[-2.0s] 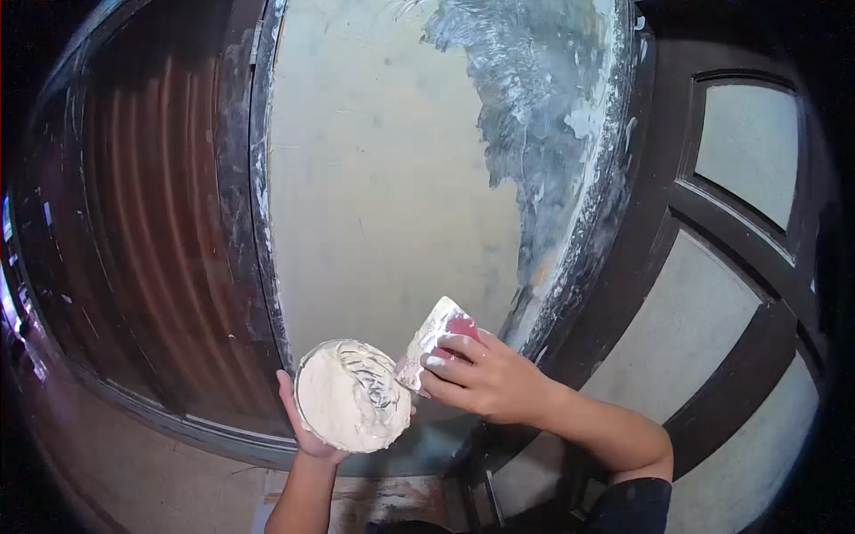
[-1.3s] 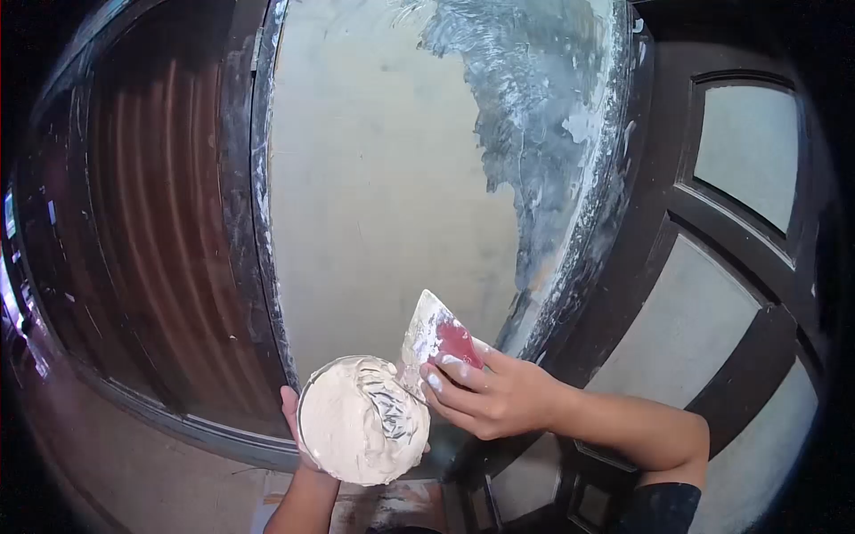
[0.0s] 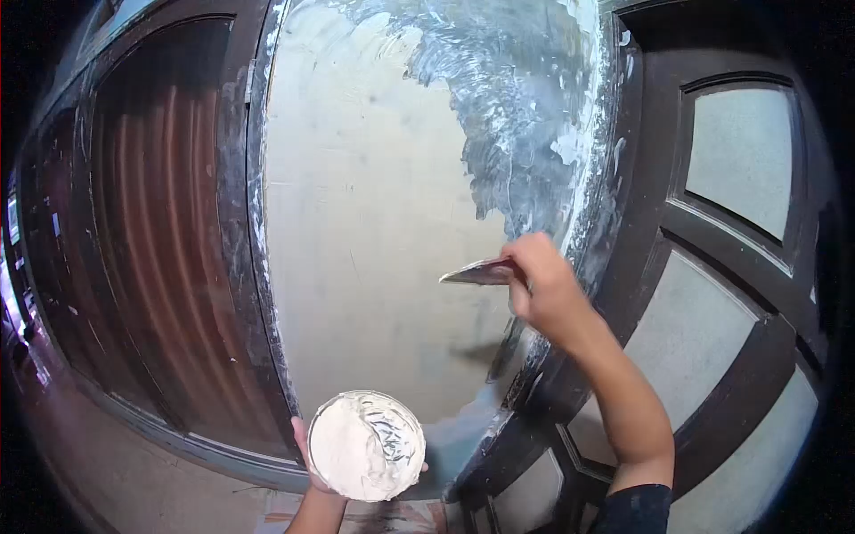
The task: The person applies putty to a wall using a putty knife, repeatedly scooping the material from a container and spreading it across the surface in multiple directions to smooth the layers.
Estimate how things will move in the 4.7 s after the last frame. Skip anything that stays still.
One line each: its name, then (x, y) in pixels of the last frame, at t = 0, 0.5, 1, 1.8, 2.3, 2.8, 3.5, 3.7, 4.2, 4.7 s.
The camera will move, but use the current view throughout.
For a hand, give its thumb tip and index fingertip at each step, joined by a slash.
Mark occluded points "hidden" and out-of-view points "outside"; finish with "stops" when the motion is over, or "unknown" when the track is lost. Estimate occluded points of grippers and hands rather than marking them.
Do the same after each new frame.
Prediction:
round container of white putty: (366, 445) (342, 410) (309, 412) (301, 412) (295, 410) (284, 414) (283, 422) (281, 424) (290, 426) (292, 431)
red putty knife: (484, 272) (507, 117) (458, 59) (462, 48) (467, 43) (454, 62) (450, 60) (479, 34) (452, 64) (462, 32)
left hand: (291, 417)/(365, 397) (263, 408)/(335, 363) (241, 431)/(293, 369) (227, 421)/(266, 359) (224, 427)/(259, 363) (222, 435)/(249, 371) (220, 464)/(237, 396) (220, 462)/(236, 394) (226, 478)/(237, 405) (233, 469)/(260, 403)
right hand: (507, 273)/(504, 260) (491, 106)/(524, 91) (442, 43)/(476, 28) (452, 33)/(475, 25) (453, 37)/(483, 23) (442, 57)/(467, 34) (440, 48)/(466, 31) (472, 19)/(499, 13) (438, 58)/(468, 35) (450, 14)/(487, 12)

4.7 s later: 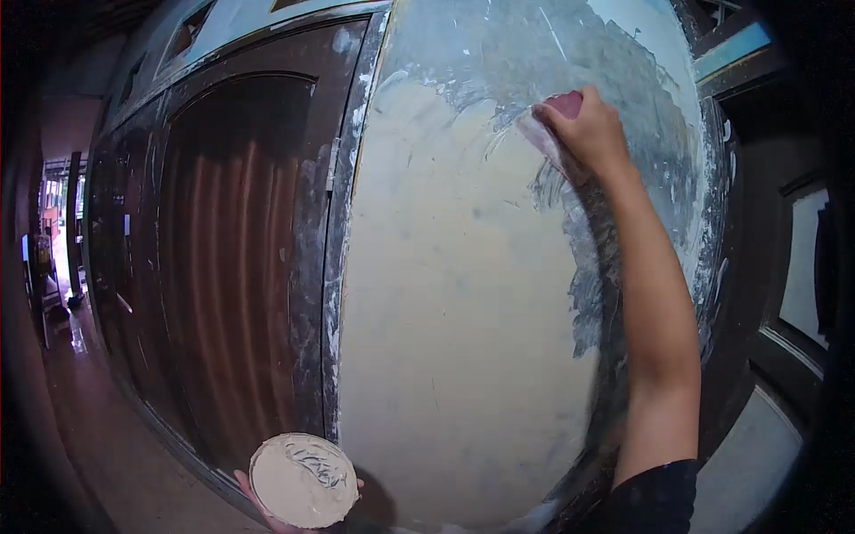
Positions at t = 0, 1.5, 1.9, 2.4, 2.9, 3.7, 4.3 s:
round container of white putty: (303, 481) (289, 485) (296, 490) (313, 499) (361, 510) (352, 522) (368, 503)
red putty knife: (553, 129) (541, 131) (563, 137) (567, 181) (532, 316) (432, 502) (430, 515)
left hand: (232, 479)/(289, 447) (221, 480)/(268, 452) (228, 486)/(272, 459) (245, 496)/(293, 466) (286, 497)/(359, 470) (297, 482)/(368, 488) (323, 463)/(389, 477)
right hand: (536, 108)/(578, 102) (522, 122)/(561, 109) (551, 117)/(593, 116) (552, 166)/(586, 149) (526, 287)/(529, 269) (446, 505)/(446, 496) (441, 532)/(423, 524)

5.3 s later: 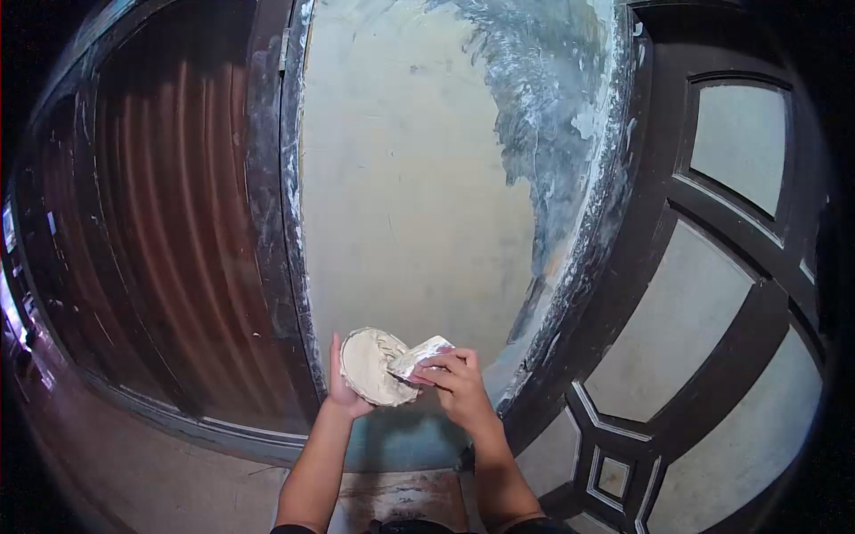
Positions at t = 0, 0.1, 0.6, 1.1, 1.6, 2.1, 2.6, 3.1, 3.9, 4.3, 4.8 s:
round container of white putty: (379, 367) (380, 368) (380, 372) (344, 385) (325, 362) (328, 358) (325, 357) (323, 358) (319, 364) (319, 364) (307, 376)
red putty knife: (421, 360) (421, 361) (427, 357) (497, 241) (502, 62) (515, 54) (496, 53) (510, 43) (490, 46) (504, 51) (513, 51)
left hand: (330, 333)/(389, 334) (331, 334)/(390, 335) (329, 344)/(390, 337) (277, 372)/(339, 348) (258, 364)/(310, 326) (268, 360)/(315, 319) (269, 363)/(311, 317) (275, 366)/(308, 319) (285, 376)/(301, 328) (294, 381)/(300, 334) (292, 392)/(285, 348)
right hand: (434, 380)/(417, 372) (434, 381)/(417, 373) (445, 368)/(435, 360) (496, 229)/(515, 215) (498, 45)/(523, 44) (507, 34)/(533, 36) (484, 41)/(509, 31) (506, 19)/(531, 24) (483, 31)/(509, 26) (486, 43)/(512, 36) (507, 30)/(532, 34)

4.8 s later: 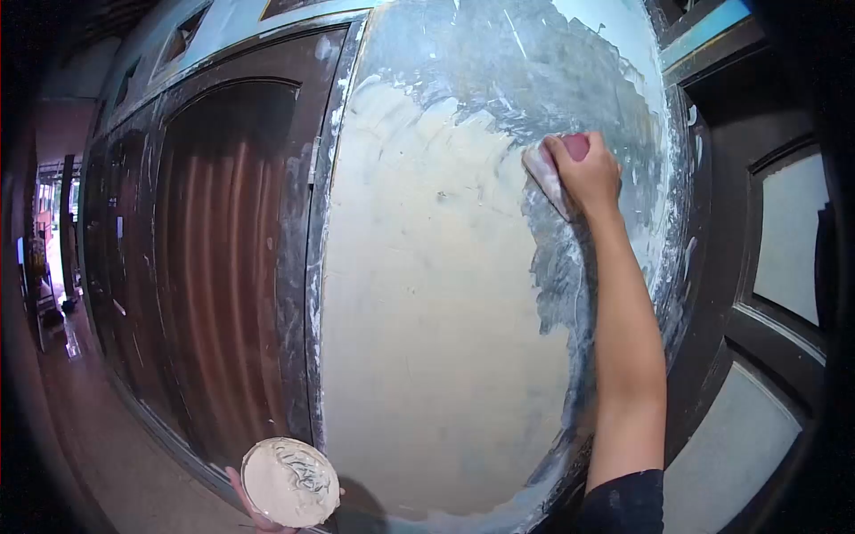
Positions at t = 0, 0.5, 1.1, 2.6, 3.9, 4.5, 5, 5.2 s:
round container of white putty: (290, 482) (280, 487) (299, 449) (356, 457) (351, 428) stops
red putty knife: (554, 168) (557, 168) (385, 443) (424, 438) (561, 157) (553, 159) (552, 151) (556, 164)
left hand: (275, 488)/(271, 453) (222, 473)/(276, 446) (225, 401)/(295, 393) (287, 402)/(370, 404) (272, 406)/(343, 382) (271, 404)/(347, 381) (278, 403)/(349, 380) (277, 411)/(346, 386)
right hand: (545, 141)/(576, 143) (563, 143)/(584, 141) (401, 491)/(371, 476) (438, 474)/(419, 458) (552, 129)/(578, 128) (545, 131)/(576, 129) (540, 127)/(571, 121) (543, 137)/(573, 133)

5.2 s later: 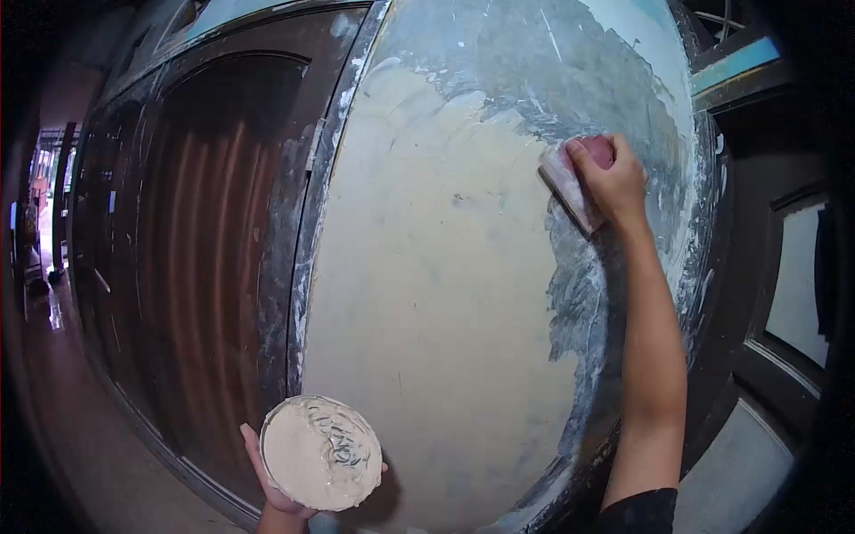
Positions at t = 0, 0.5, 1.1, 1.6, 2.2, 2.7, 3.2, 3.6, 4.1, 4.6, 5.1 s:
round container of white putty: (321, 453) (325, 457) (323, 461) (333, 467) (339, 478) (340, 487) (321, 508) (318, 497) (349, 506) (331, 502) (320, 499)
red putty knife: (577, 178) (599, 168) (396, 475) (392, 491) (382, 506) (381, 513) (430, 522) (521, 493) (519, 504) (479, 526) (494, 514)
left hand: (239, 425)/(321, 405) (247, 420)/(332, 407) (281, 416)/(348, 434) (295, 418)/(360, 441) (302, 428)/(363, 453) (303, 440)/(364, 461) (271, 466)/(343, 481) (264, 461)/(333, 468) (296, 475)/(364, 475) (283, 472)/(344, 475) (278, 472)/(333, 476)
right hand: (567, 146)/(597, 147) (623, 147)/(614, 157) (415, 494)/(398, 481) (406, 518)/(384, 504) (396, 532)/(373, 518) outside/(380, 521) (441, 524)/(452, 518) (532, 497)/(534, 490) (536, 502)/(535, 498) (491, 528)/(486, 527) (498, 515)/(496, 514)

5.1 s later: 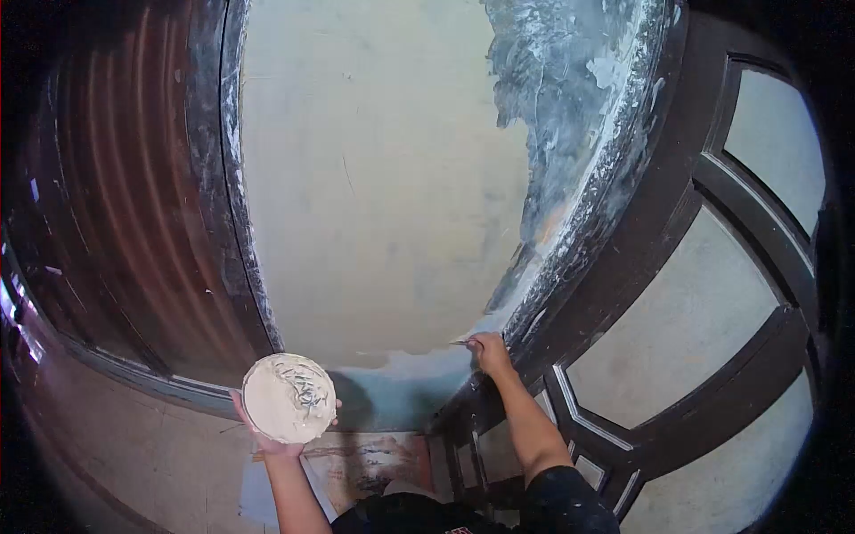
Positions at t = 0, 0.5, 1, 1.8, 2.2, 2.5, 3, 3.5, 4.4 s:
round container of white putty: (289, 398) (287, 399) (287, 400) (281, 401) (277, 401) (283, 400) (316, 371) (322, 360) (293, 385)
red putty knife: (466, 343) (474, 346) (454, 360) (452, 363) (455, 360) (467, 360) (450, 326) (408, 361) (483, 337)
left hand: (229, 389)/(288, 360) (221, 387)/(285, 357) (223, 385)/(291, 361) (217, 388)/(278, 360) (215, 389)/(276, 362) (219, 383)/(284, 360) (239, 337)/(333, 325) (248, 324)/(331, 312) (222, 353)/(307, 342)
right hand: (472, 343)/(469, 343) (484, 345)/(480, 345) (465, 361)/(462, 360) (459, 363)/(458, 360) (466, 362)/(461, 361) (478, 360)/(473, 357) (477, 345)/(459, 334) (431, 399)/(410, 387) (500, 339)/(495, 333)

